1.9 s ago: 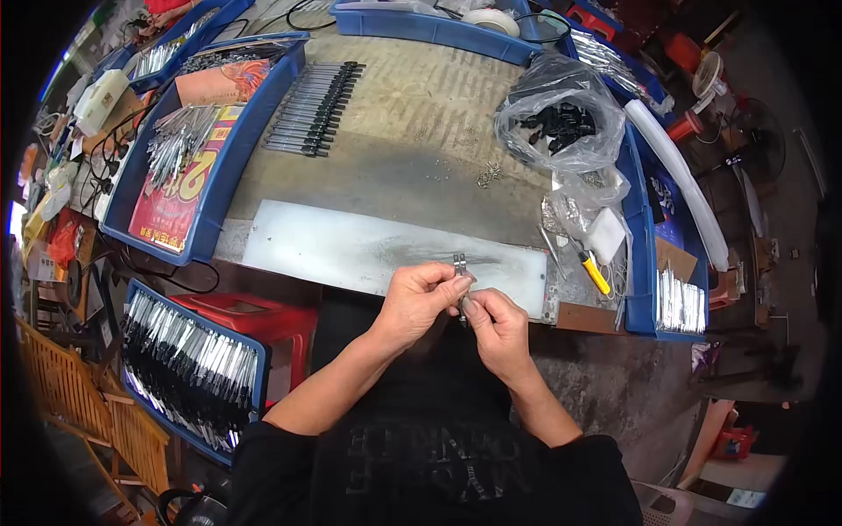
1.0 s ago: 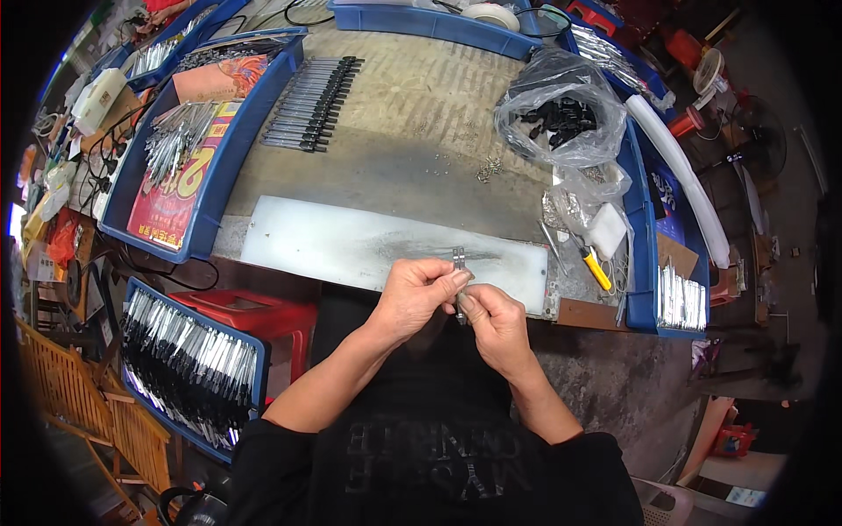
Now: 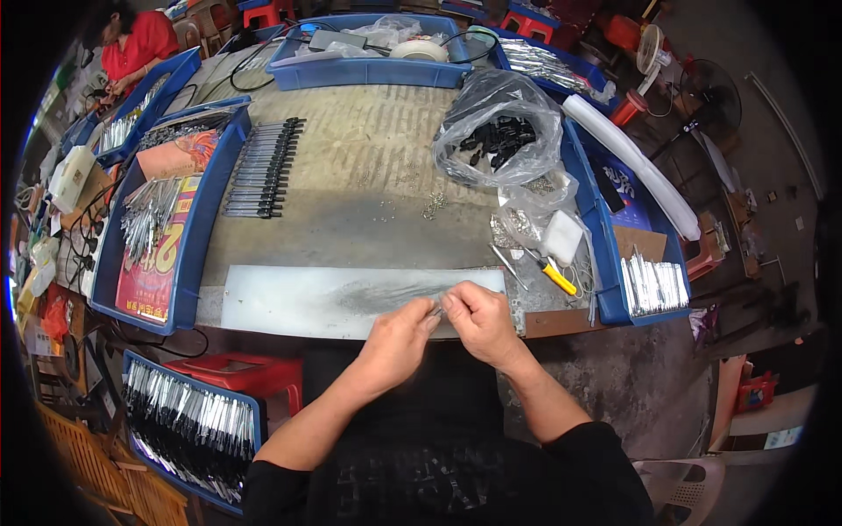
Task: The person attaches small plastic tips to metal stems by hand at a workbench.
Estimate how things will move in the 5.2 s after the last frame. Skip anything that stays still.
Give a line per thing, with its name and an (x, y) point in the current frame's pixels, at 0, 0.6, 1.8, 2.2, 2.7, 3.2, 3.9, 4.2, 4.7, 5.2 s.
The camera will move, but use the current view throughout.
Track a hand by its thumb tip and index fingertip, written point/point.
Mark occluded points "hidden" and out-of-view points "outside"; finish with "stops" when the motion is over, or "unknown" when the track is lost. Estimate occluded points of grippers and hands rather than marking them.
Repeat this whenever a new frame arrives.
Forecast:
paired silver metal stems: (433, 312) (411, 281) (406, 306) (406, 321) (411, 342) (413, 353) (412, 354) (415, 359) (414, 351) (413, 346)
black plastic tip: hidden hidden (452, 287) (446, 314) (436, 338) (436, 351) (438, 351) (439, 358) (438, 349) (438, 343)
left hand: (436, 319)/(429, 317) (415, 282)/(409, 279) (412, 309)/(402, 305) (412, 325)/(405, 318) (422, 341)/(415, 333) (419, 355)/(414, 345) (419, 356)/(413, 348) (421, 362)/(419, 353) (418, 355)/(415, 344) (423, 351)/(414, 340)
right hand: (440, 300)/(448, 303) (490, 153)/(485, 144) (459, 298)/(453, 277) (456, 323)/(446, 304) (446, 344)/(439, 325) (451, 357)/(439, 341) (448, 359)/(448, 341) (444, 368)/(444, 352) (441, 358)/(440, 338) (443, 352)/(446, 333)

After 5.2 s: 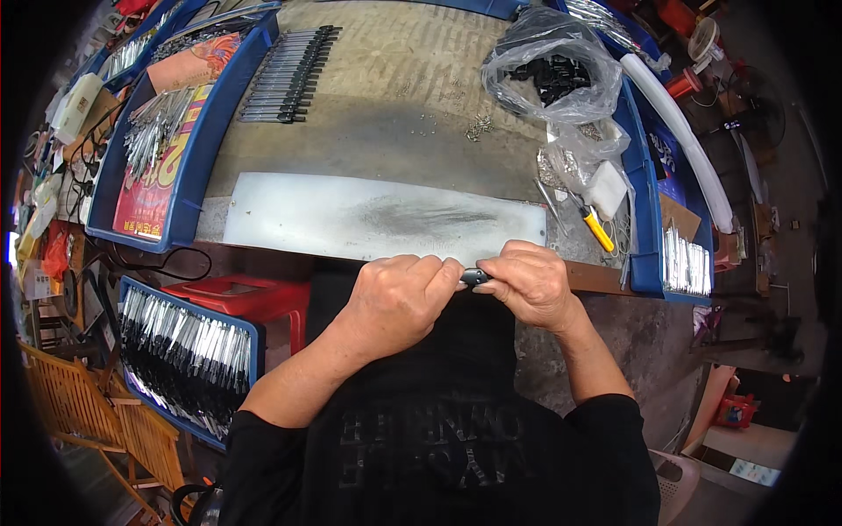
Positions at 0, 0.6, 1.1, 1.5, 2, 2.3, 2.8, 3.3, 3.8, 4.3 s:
paired silver metal stems: (443, 276) (446, 269) (442, 250) (425, 213) stops
black plastic tip: (472, 276) (475, 271) (473, 248) (454, 211) stops
left hand: (454, 283)/(446, 269) (455, 276)/(451, 263) (453, 254)/(449, 241) (439, 219)/(433, 208) stops
right hand: (476, 287)/(483, 265) (480, 280)/(485, 258) (485, 263)/(484, 231) (508, 170)/(508, 160) (485, 141)/(488, 141) (484, 139)/(489, 141) (489, 137)/(491, 138) (492, 135)/(495, 138) (466, 201)/(469, 202) (467, 207)/(467, 203)

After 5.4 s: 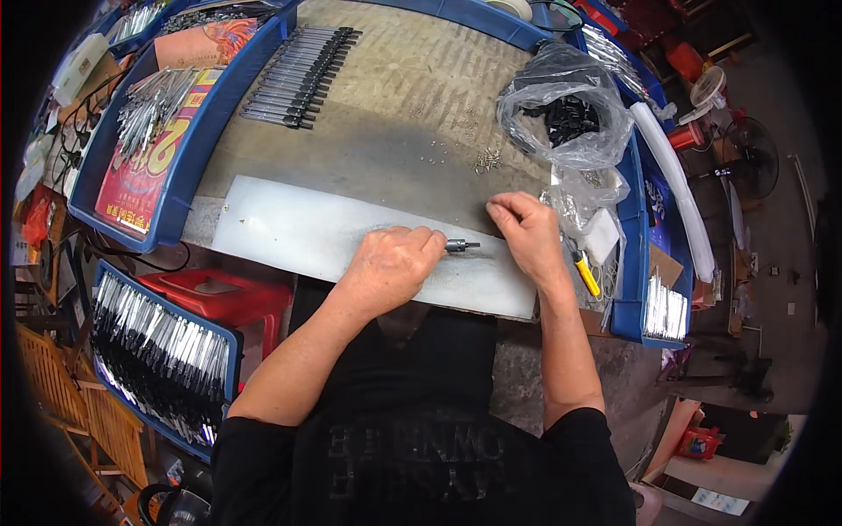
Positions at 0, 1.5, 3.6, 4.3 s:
paired silver metal stems: (429, 245) (428, 244) (429, 245) (388, 226)
black plastic tip: (457, 246) (457, 246) (458, 247) (421, 223)
left hand: (441, 254)/(435, 244) (439, 253)/(434, 242) (440, 253)/(432, 243) (401, 230)/(400, 219)
right hand: (494, 206)/(494, 200) (474, 236)/(475, 234) (471, 237)/(473, 236) (460, 243)/(467, 229)

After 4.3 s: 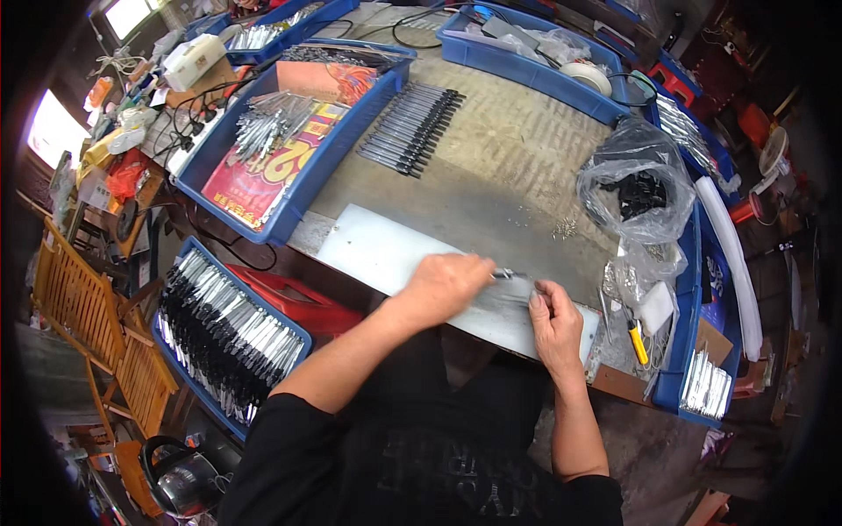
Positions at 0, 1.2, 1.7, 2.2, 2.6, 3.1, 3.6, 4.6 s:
paired silver metal stems: (474, 271) (382, 171) stops
black plastic tip: (501, 274) (407, 178) stops
silver metal stem: hidden hidden hidden hidden hidden hidden (316, 126) (484, 286)
left hand: (484, 277)/(485, 267) (389, 174)/(395, 169) (297, 154)/(294, 148) (300, 193)/(287, 189) (288, 180)/(283, 174) (309, 158)/(307, 154) (325, 147)/(330, 140) (494, 301)/(496, 301)
right hand: (531, 297)/(540, 285) (533, 297)/(538, 286) (537, 298)/(542, 288) (540, 298)/(544, 288) (540, 298)/(543, 287) (541, 298)/(544, 288) (539, 299)/(543, 291) (491, 327)/(490, 331)

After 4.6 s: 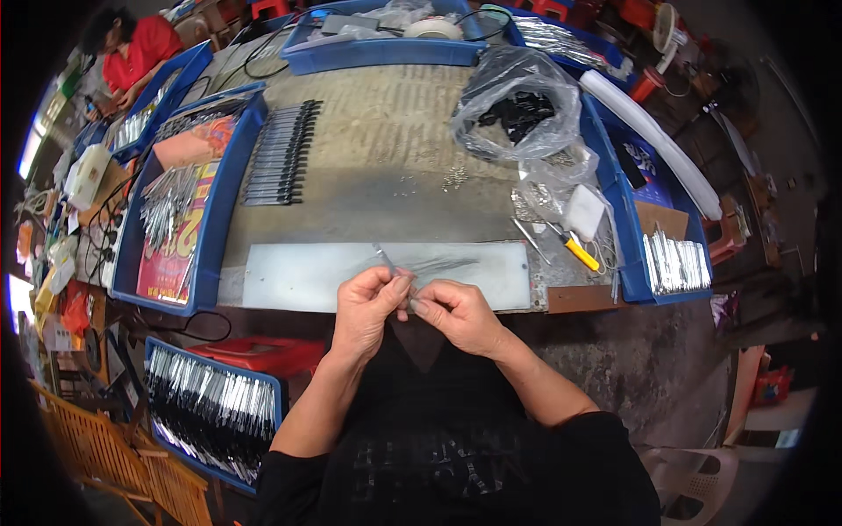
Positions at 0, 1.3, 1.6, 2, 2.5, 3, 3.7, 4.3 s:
silver metal stem: (392, 268) (403, 298) (400, 307) (443, 300) stops
silver metal stem: hidden (527, 234) (522, 232) (478, 286) (441, 298) stops
left hand: (406, 278)/(410, 277) (403, 291)/(402, 288) (401, 296)/(401, 297) (447, 289)/(452, 287) (437, 294)/(444, 289) (442, 295)/(449, 292) (445, 296)/(451, 298) (446, 295)/(449, 305)
right hand: (416, 303)/(419, 306) (556, 249)/(558, 244) (530, 243)/(540, 244) (488, 291)/(482, 303) (447, 319)/(454, 315) (448, 315)/(449, 311) stops

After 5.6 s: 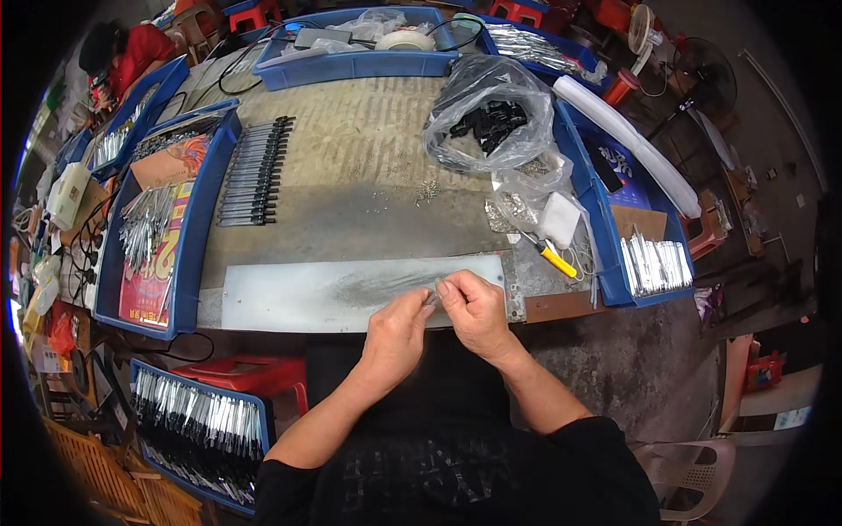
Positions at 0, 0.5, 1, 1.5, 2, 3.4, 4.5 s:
silver metal stem: (432, 297) (413, 275) (410, 275) (409, 277) (409, 283) (413, 330) (411, 336)
silver metal stem: (434, 301) (415, 279) (412, 279) (411, 280) (411, 288) (413, 334) (412, 341)
black plastic tip: hidden hidden hidden (482, 140) (460, 236) (432, 326) (437, 332)
left hand: (435, 307)/(431, 295) (417, 280)/(410, 276) (412, 281)/(406, 274) (413, 279)/(407, 272) (411, 289)/(405, 284) (420, 331)/(418, 317) (421, 339)/(418, 327)
right hand: (439, 285)/(446, 290) (441, 246)/(447, 254) (480, 134)/(486, 134) (477, 145)/(485, 136) (463, 244)/(460, 226) (437, 314)/(440, 315) (441, 343)/(443, 325)

